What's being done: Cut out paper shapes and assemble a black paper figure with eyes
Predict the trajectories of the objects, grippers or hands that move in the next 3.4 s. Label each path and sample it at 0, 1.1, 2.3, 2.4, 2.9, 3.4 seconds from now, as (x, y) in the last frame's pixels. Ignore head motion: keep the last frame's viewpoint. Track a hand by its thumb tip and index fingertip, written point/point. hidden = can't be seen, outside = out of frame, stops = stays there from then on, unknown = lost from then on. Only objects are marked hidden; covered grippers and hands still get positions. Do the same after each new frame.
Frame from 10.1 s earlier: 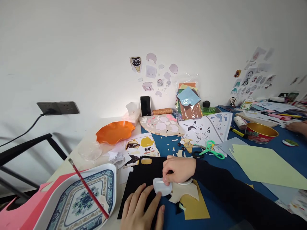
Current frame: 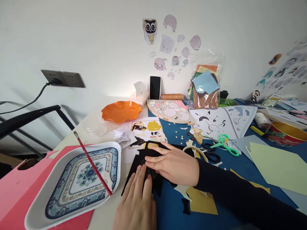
black paper sheet: (146, 163) (167, 157) (172, 145) (171, 138) (159, 144) (148, 130)
translucent cat-head template: hidden (153, 162) hidden hidden hidden (144, 147)
left hand: (148, 197)/(151, 179) (148, 157)/(146, 127) (154, 154)/(157, 151) (150, 150)/(151, 150) (143, 161)/(151, 150) (144, 153)/(134, 167)
right hand: (157, 172)/(147, 168) (198, 180)/(183, 165) (214, 154)/(205, 148) (214, 151)/(208, 148) (234, 148)/(222, 143) (237, 146)/(220, 136)

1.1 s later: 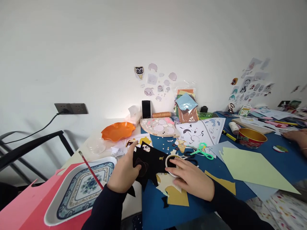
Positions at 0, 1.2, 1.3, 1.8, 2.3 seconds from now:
black paper sheet: (151, 163) (153, 153) (153, 148) (146, 153) (136, 143)
translucent cat-head template: (141, 168) hidden hidden hidden (133, 155)
left hand: (137, 164)/(136, 141) (140, 160)/(143, 158) (137, 157)/(139, 158) (133, 166)/(140, 159) (133, 158)/(126, 169)
right hand: (175, 179)/(165, 169) (192, 159)/(187, 156) (192, 157)/(188, 156) (209, 153)/(201, 151) (212, 152)/(201, 145)

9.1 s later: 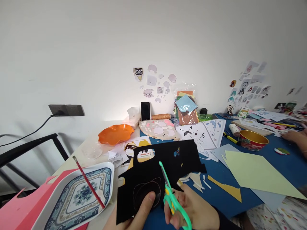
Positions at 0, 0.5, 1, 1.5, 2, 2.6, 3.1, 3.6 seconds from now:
black paper sheet: hidden (157, 163) (158, 170) (159, 168) (156, 170) (163, 177) (158, 178) (153, 179)
translucent cat-head template: hidden (145, 179) (150, 183) (150, 182) (153, 190) (159, 199) (153, 199) (146, 199)
green scissors: (172, 198) (161, 198) (170, 193) (172, 199) (174, 200) (175, 199) (170, 197) (172, 197)
right hand: (167, 207)/(169, 220) (162, 222)/outside (162, 217)/(167, 220) outside (174, 226)/outside (173, 225)/(177, 223) (164, 228)/(168, 221) outside/(177, 225)

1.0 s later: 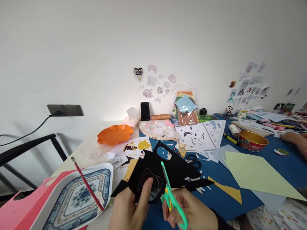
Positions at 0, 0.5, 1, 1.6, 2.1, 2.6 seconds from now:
black paper sheet: (157, 171) (158, 170) (156, 172) (163, 179) (158, 180) (153, 181)
translucent cat-head template: (150, 185) (149, 184) (153, 193) (159, 201) (152, 202) (145, 202)
green scissors: (170, 195) (172, 201) (174, 202) (175, 201) (170, 199) (172, 199)
left hand: (154, 182)/(144, 209) (152, 182)/(140, 205) (155, 186)/(135, 210) (162, 192)/(153, 211) unknown
right hand: (162, 220)/(167, 222) outside (174, 229)/outside (173, 228)/(177, 226) outside/(168, 224) outside/(177, 228)

